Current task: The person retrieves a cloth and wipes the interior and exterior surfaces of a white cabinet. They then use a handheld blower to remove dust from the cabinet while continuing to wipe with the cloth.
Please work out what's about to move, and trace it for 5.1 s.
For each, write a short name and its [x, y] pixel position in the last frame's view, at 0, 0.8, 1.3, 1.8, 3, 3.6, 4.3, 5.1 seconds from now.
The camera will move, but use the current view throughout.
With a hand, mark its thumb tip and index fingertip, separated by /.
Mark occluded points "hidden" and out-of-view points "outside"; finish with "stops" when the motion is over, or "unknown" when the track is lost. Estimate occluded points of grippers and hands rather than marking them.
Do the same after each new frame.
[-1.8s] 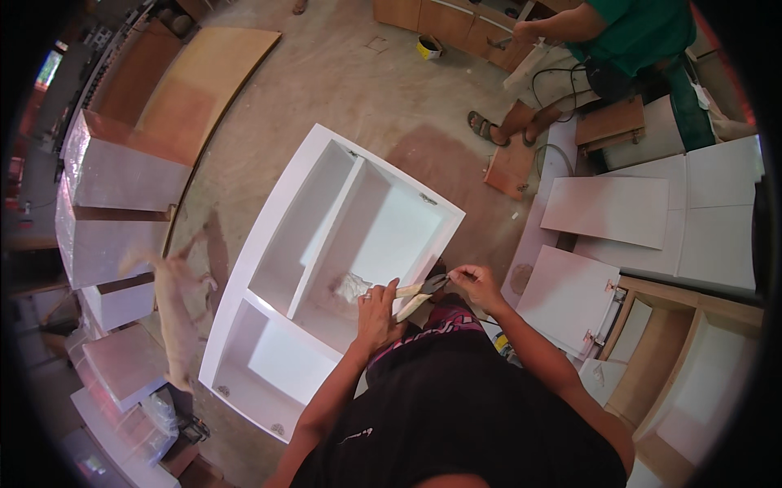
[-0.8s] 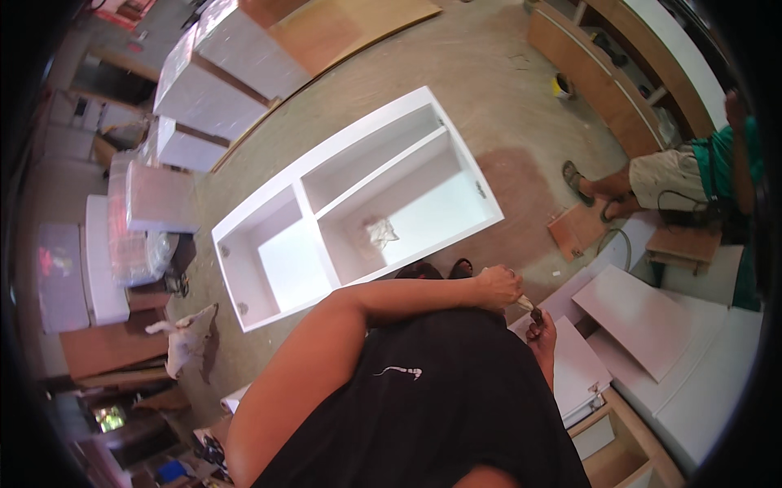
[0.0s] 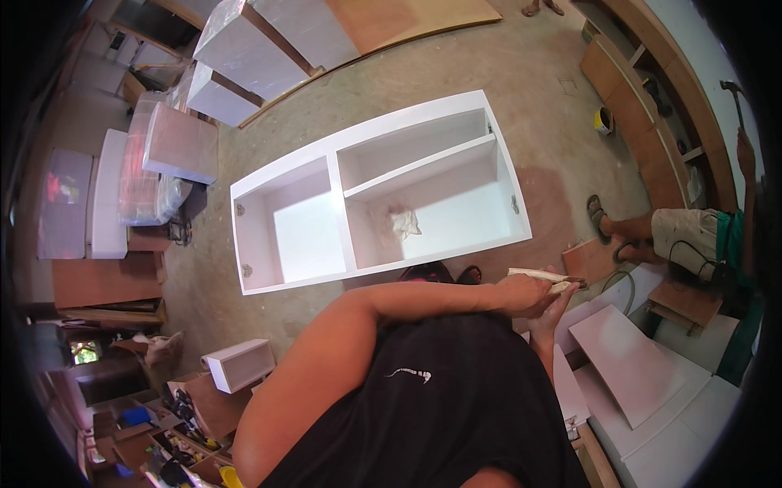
pliers with cream handles: [556, 282] [547, 271] [524, 259] [567, 236] [545, 196] stops
left hand: [540, 303]/[543, 290] [526, 260]/[533, 245] [499, 248]/[505, 242] [467, 190]/[468, 193] [496, 190]/[496, 188] [499, 190]/[500, 189] [498, 194]/[499, 190] [487, 194]/[485, 191]
right hand: [574, 284]/[552, 270] [571, 247]/[553, 260] [545, 235]/[526, 245] [577, 221]/[572, 222] [539, 189]/[539, 193] [532, 187]/[527, 191] stops

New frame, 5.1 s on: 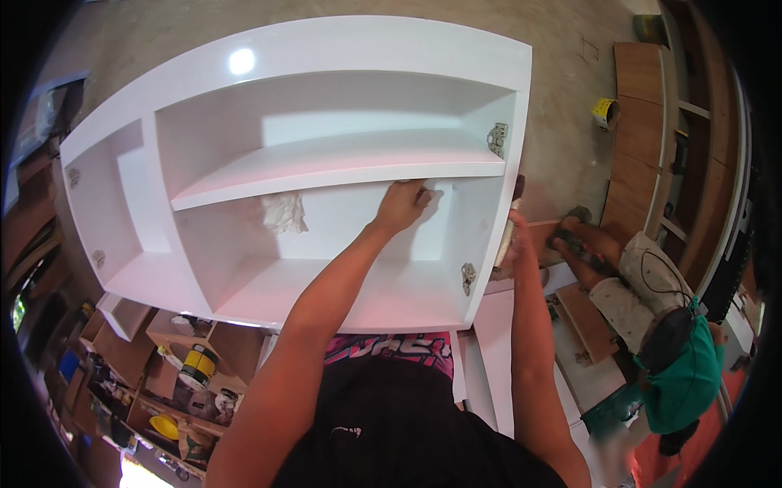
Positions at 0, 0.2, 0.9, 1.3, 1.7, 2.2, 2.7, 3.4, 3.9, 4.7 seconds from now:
pliers with cream handles: [510, 226] [512, 248] [479, 326] [477, 330] [483, 327] [489, 333] [501, 297] [484, 325] [483, 327] [489, 336]
white cloth: [283, 212] [283, 212] [283, 212] [283, 212] [283, 212] [303, 242] [248, 183] [429, 168] [439, 185] [429, 172]
white shelf board: [338, 168] [338, 168] [321, 161] [328, 188] [332, 197] stops
left hand: [428, 194]/[427, 186] [369, 210]/[366, 201] [363, 170]/[396, 145] [365, 203]/[398, 186] [386, 264]/[385, 241] [299, 255]/[303, 241] [258, 177]/[254, 180] [445, 184]/[439, 185] [450, 196]/[448, 197] [458, 189]/[454, 189]
right hand: [504, 211]/[488, 206] [510, 232]/[502, 229] [484, 309]/[482, 308] [481, 316]/[477, 314] [485, 313]/[484, 314] [494, 317]/[490, 318] [507, 279]/[498, 278] [490, 311]/[487, 312] [488, 312]/[484, 310] [489, 322]/[485, 322]

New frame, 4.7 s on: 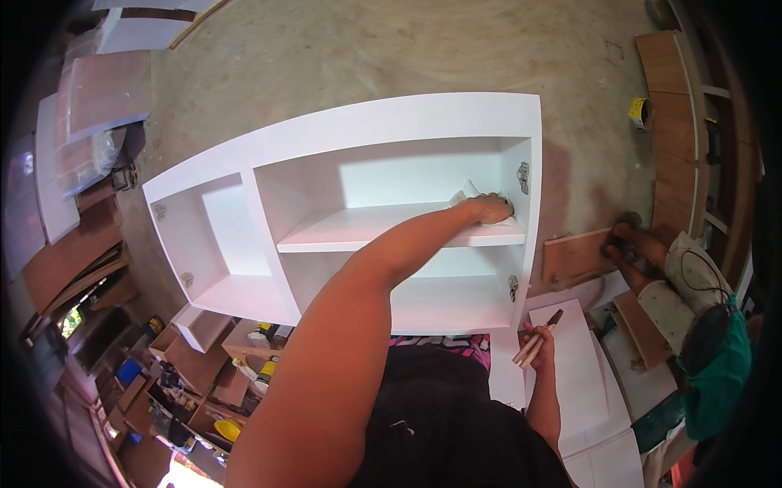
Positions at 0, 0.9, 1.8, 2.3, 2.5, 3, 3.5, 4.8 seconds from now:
white cloth: [479, 201] [334, 225] [422, 243] [297, 238] [320, 234] [371, 231] [360, 233] [315, 215]
left hand: [503, 214]/[502, 213] [361, 229]/[367, 230] [463, 238]/[449, 230] [330, 227]/[325, 222] [364, 224]/[355, 217] [418, 231]/[410, 220] [405, 232]/[398, 220] [359, 209]/[360, 210]
right hand: [537, 329]/[533, 329] [527, 332]/[525, 334] [538, 323]/[537, 323] [538, 319]/[537, 321] [540, 322]/[538, 323] [547, 314]/[545, 314] [544, 320]/[543, 319] [525, 328]/[522, 331]

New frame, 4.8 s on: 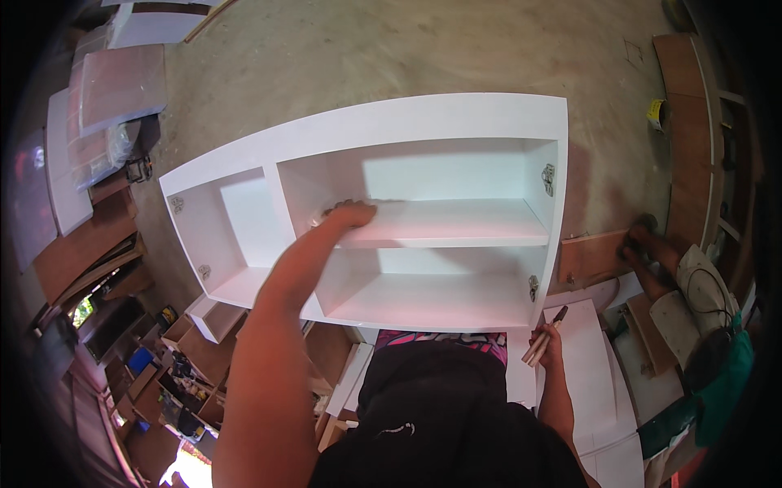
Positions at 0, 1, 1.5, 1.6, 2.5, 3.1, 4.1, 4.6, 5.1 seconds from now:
pliers with cream handles: [542, 340] [574, 336] [566, 357] [563, 354] [593, 307] [633, 258] [677, 39] hidden hidden
white cloth: [338, 215] [488, 221] [270, 278] [286, 276] [454, 368] [617, 238] hidden hidden hidden
left hand: [382, 208]/[382, 209] [526, 230]/[524, 220] [301, 258]/[297, 243] [293, 293]/[283, 281] [462, 365]/[462, 355] [622, 231]/[615, 215] outside unknown
right hand: [546, 326]/[543, 329] [578, 318]/[575, 315] [571, 343]/[569, 340] [563, 344]/[561, 341] [587, 314]/[588, 313] [628, 266]/[624, 270] [676, 37]/[677, 50] unknown

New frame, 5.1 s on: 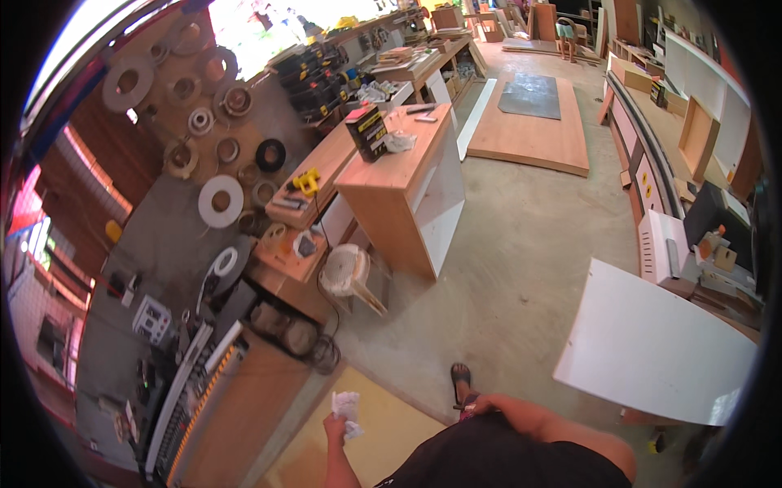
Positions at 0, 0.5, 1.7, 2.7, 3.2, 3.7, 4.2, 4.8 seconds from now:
pliers with cream handles: [516, 380] [500, 301] [527, 125] [493, 50] [472, 40] [444, 46] [435, 49] hidden
white cloth: [346, 412] [387, 214] [482, 98] [489, 54] [479, 46] [451, 49] [446, 57] [520, 63]
left hand: [344, 420]/[343, 413] [377, 209]/[377, 205] [490, 92]/[489, 97] [488, 50]/[492, 53] [471, 42]/[476, 43] [440, 44]/[444, 47] [441, 50]/[441, 56] [525, 60]/[524, 64]
right hand: [468, 417]/[471, 412] [492, 309]/[501, 313] [524, 123]/[524, 125] [494, 48]/[491, 49] [506, 63]/[507, 67] [524, 72]/[524, 75] [515, 81]/[515, 83] [516, 73]/[515, 76]

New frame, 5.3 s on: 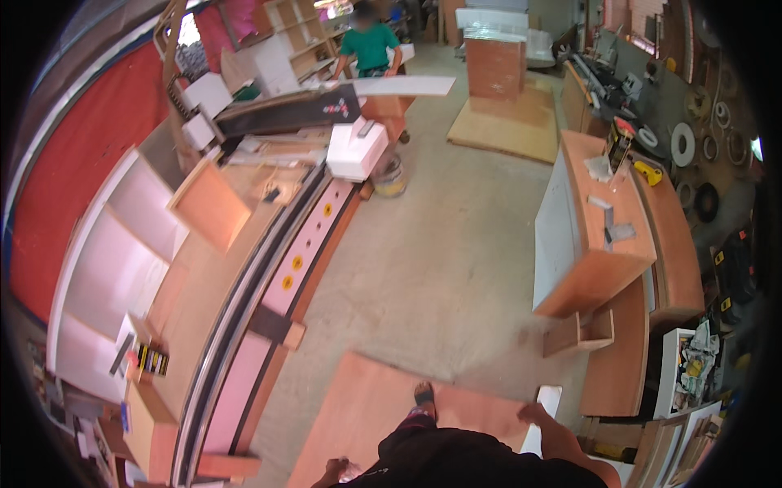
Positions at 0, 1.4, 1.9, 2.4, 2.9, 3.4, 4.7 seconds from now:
white cloth: [349, 471] [458, 162] [491, 104] [481, 78] [475, 58] [443, 51] [436, 44]
left hand: [350, 455]/[348, 460] [457, 160]/[456, 163] [488, 101]/[488, 104] [453, 84]/[453, 87] [441, 94]/[441, 96] [426, 81]/[427, 82] [413, 39]/[412, 41]
right hand: [518, 416]/[518, 420] [522, 193]/[524, 195] [520, 146]/[520, 150] [484, 74]/[479, 75] [479, 54]/[473, 56] [444, 48]/[441, 50] [436, 42]/[435, 44]

